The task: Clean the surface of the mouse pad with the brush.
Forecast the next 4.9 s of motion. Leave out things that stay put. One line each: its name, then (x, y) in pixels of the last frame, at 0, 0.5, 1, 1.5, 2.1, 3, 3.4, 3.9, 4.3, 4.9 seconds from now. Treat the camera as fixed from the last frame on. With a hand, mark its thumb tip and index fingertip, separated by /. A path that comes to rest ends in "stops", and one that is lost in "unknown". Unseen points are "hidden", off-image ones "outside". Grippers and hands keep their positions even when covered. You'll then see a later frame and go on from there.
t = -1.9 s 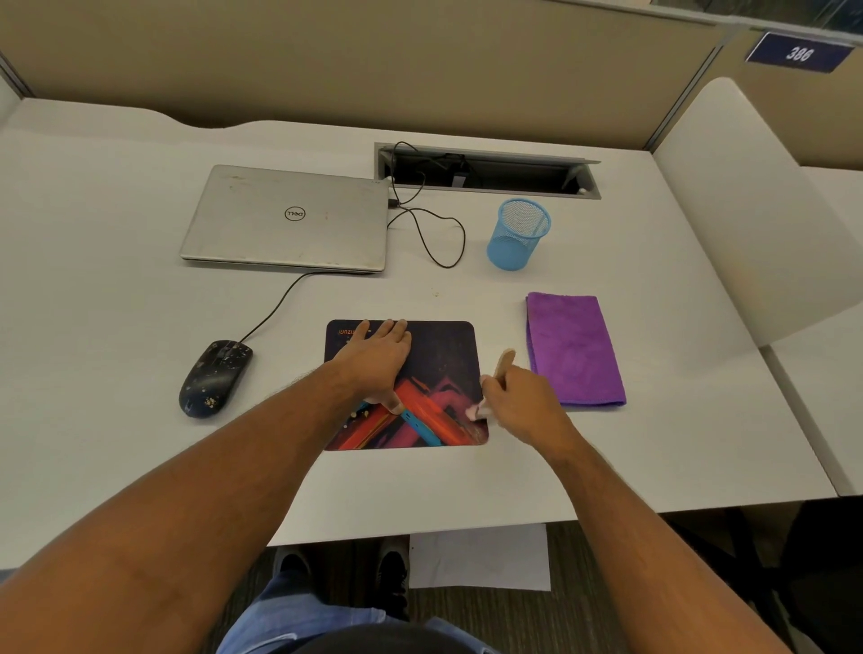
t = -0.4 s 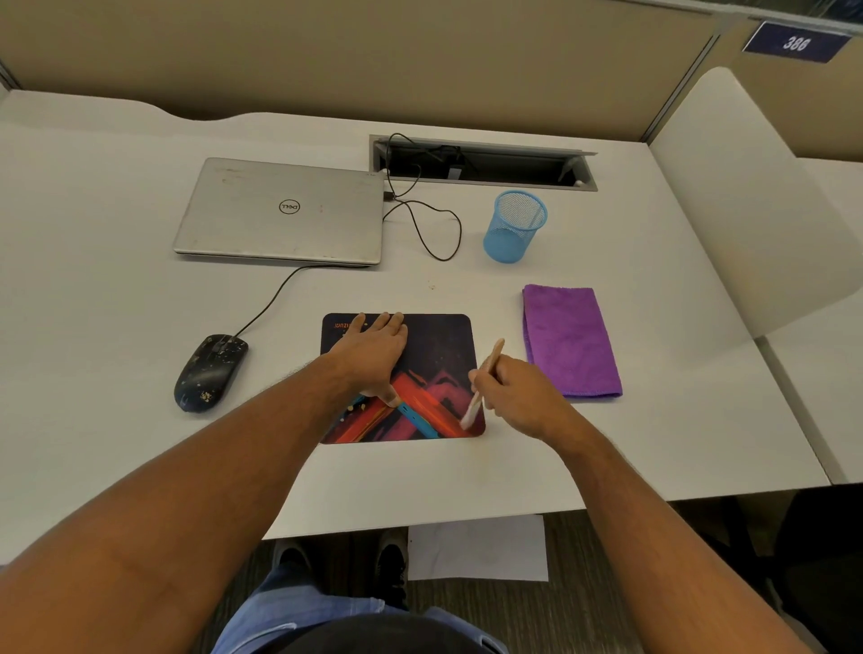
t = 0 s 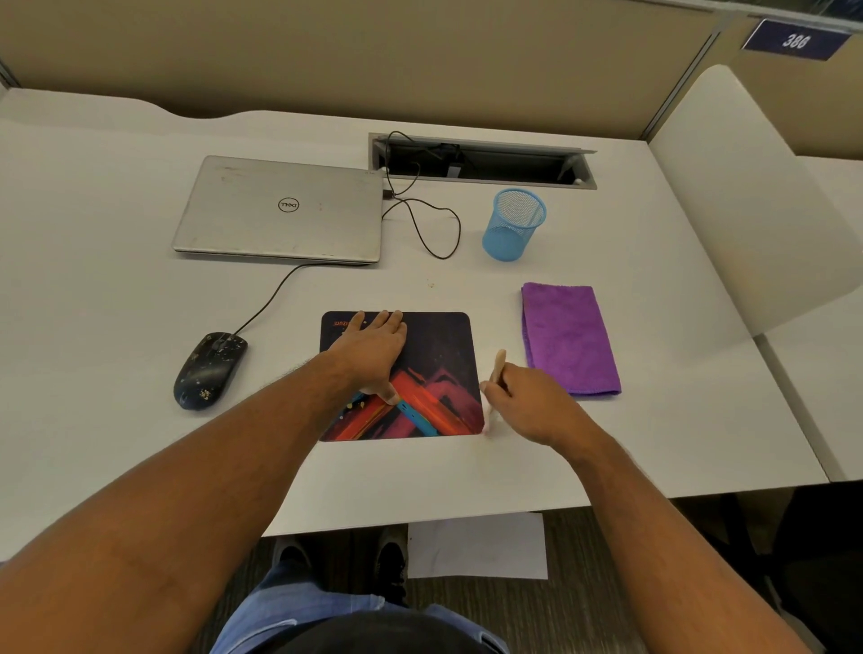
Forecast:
wooden-handled brush: (494, 387) (503, 381) (503, 337) (484, 315) (486, 318) (465, 316) (456, 315) (463, 293) (456, 294) (451, 283)
right hand: (483, 376)/(494, 394) (497, 363)/(499, 385) (498, 321)/(494, 343) (482, 309)/(486, 329) (482, 299)/(487, 310) (468, 294)/(466, 312) (460, 295)/(457, 312) (461, 284)/(453, 301) (455, 284)/(448, 303) (445, 278)/(453, 286)

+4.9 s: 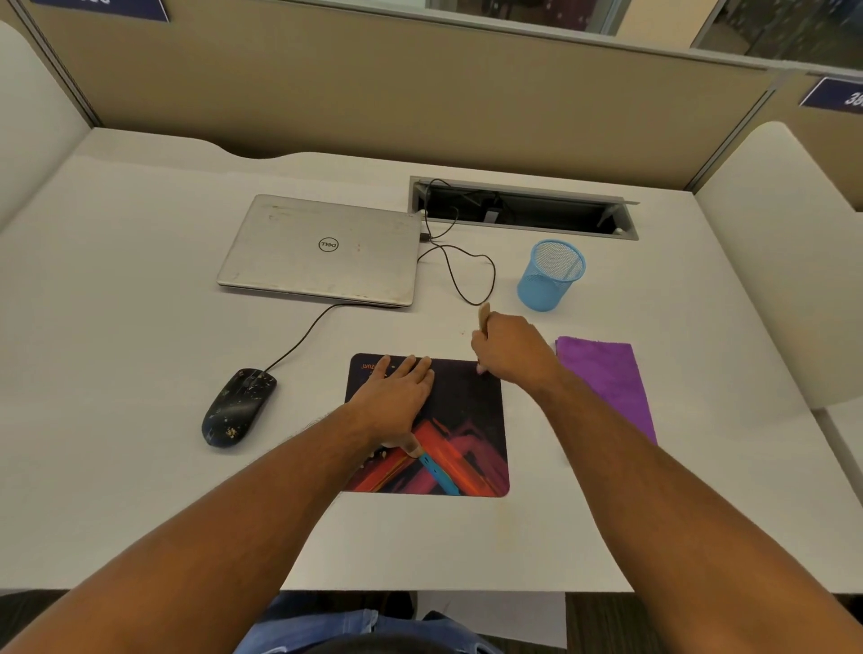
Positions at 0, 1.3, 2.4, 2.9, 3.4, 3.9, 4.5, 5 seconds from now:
wooden-handled brush: (483, 334) (492, 326) (466, 335) (481, 337) (495, 342) (493, 346) (531, 345) (516, 397)
right hand: (477, 329)/(484, 337) (484, 319)/(489, 330) (460, 331)/(455, 345) (474, 336)/(468, 351) (491, 333)/(485, 351) (489, 337)/(481, 347) (519, 335)/(525, 348) (512, 377)/(518, 402)

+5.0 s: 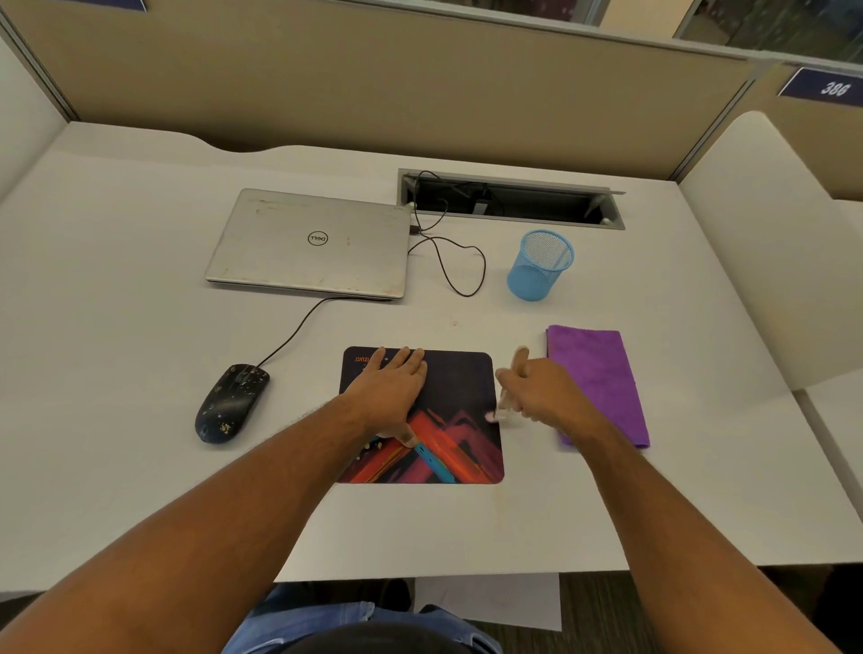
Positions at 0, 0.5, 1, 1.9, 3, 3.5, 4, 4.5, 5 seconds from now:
wooden-handled brush: (508, 386) (500, 365) (489, 381) (489, 356) (471, 401) (480, 416) (472, 419) (447, 447) (482, 397)
right hand: (504, 366)/(511, 391) (495, 362)/(495, 381) (486, 375)/(485, 395) (481, 354)/(477, 374) (468, 386)/(462, 407) (478, 397)/(471, 416) (470, 411)/(462, 431) (442, 442)/(441, 451) (476, 388)/(474, 409)

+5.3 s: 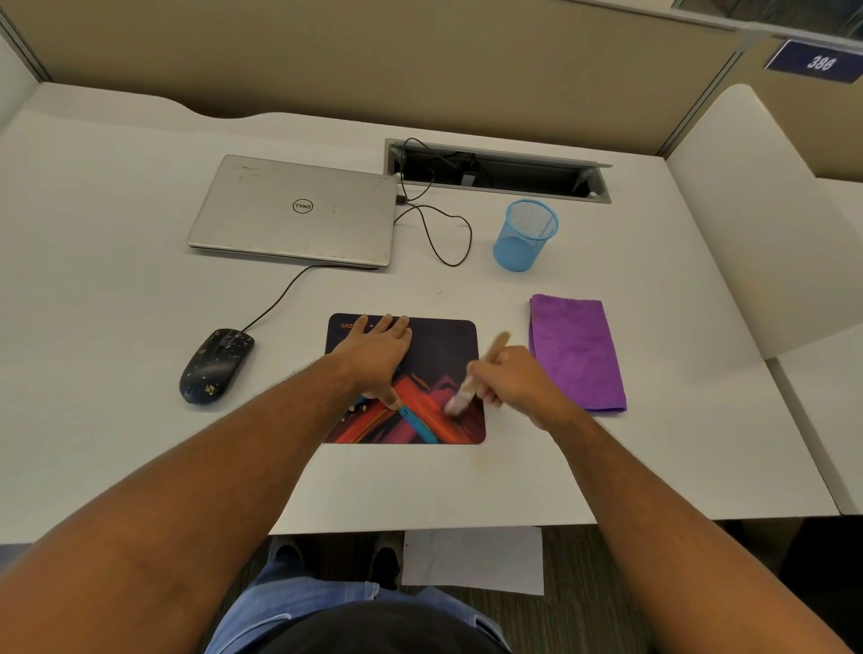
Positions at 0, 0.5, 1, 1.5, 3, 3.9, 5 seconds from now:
wooden-handled brush: (477, 373) (487, 360) (503, 347) (502, 372) (477, 422) (467, 417) (457, 410)
right hand: (476, 359)/(475, 375) (482, 353)/(480, 370) (498, 347)/(493, 357) (498, 367)/(497, 380) (464, 416)/(467, 417) (455, 405)/(453, 414) (442, 402)/(445, 396)

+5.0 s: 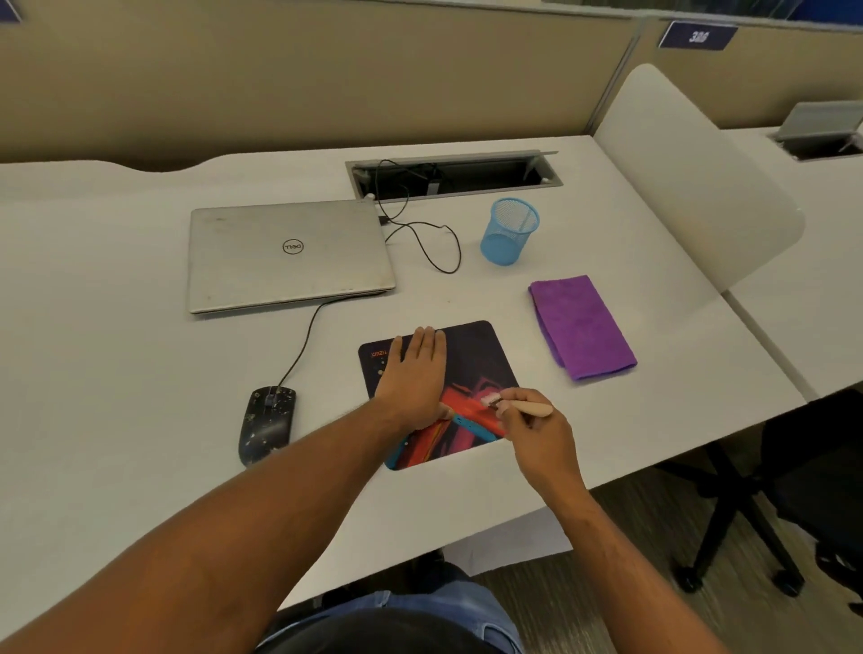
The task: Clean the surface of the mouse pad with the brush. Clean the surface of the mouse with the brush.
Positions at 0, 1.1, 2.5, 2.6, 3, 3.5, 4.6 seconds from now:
wooden-handled brush: (518, 405) (357, 370) (334, 379) (334, 381) (343, 368) (330, 416) (344, 398)
black wired mouse: (267, 425) (267, 425) (301, 435) (301, 436) (295, 432) (289, 435) (288, 435)
left hand: (458, 413)/(439, 332) (263, 479)/(239, 372) (332, 480)/(268, 382) (332, 480)/(269, 382) (324, 476)/(261, 381) (317, 480)/(258, 384) (316, 480)/(260, 386)
right hand: (503, 401)/(502, 395) (351, 359)/(346, 369) (324, 370)/(324, 384) (325, 373)/(324, 388) (333, 359)/(330, 372) (324, 410)/(318, 421) (337, 393)/(331, 397)

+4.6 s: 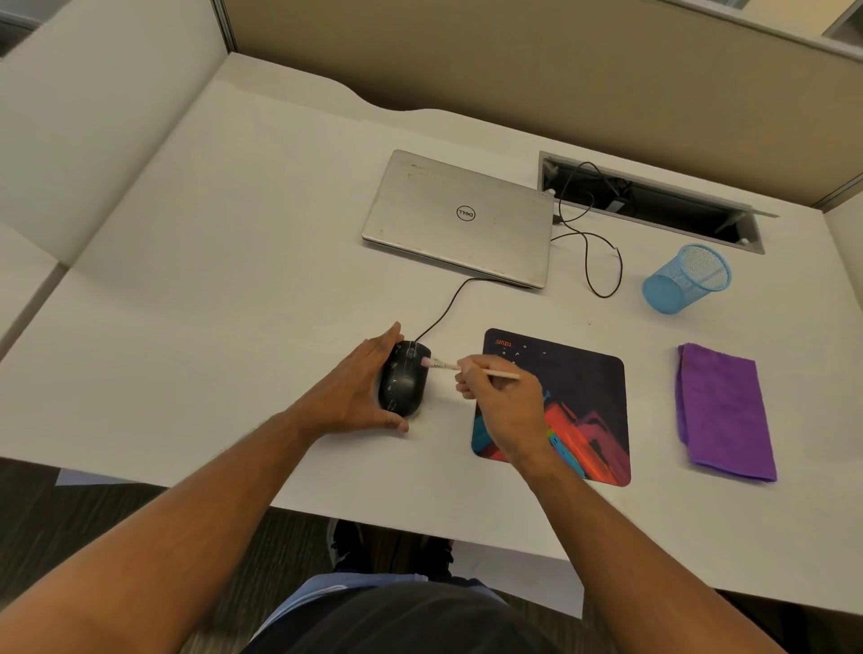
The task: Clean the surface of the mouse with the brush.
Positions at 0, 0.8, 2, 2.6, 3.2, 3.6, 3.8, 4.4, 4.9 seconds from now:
wooden-handled brush: (471, 369) (462, 416) (451, 413) (466, 409) (455, 413) (460, 417) (466, 423) (481, 419) (540, 386)
left hand: (414, 429)/(399, 325) (413, 428)/(399, 325) (414, 428)/(399, 325) (413, 428)/(399, 325) (414, 429)/(400, 327) (414, 428)/(400, 328) (414, 428)/(400, 328) (419, 423)/(402, 329) (498, 335)/(492, 295)
right hand: (467, 362)/(460, 363) (458, 405)/(451, 409) (448, 403)/(440, 411) (460, 403)/(451, 403) (452, 410)/(444, 410) (454, 415)/(449, 408) (458, 416)/(458, 411) (489, 401)/(500, 398) (591, 380)/(580, 364)

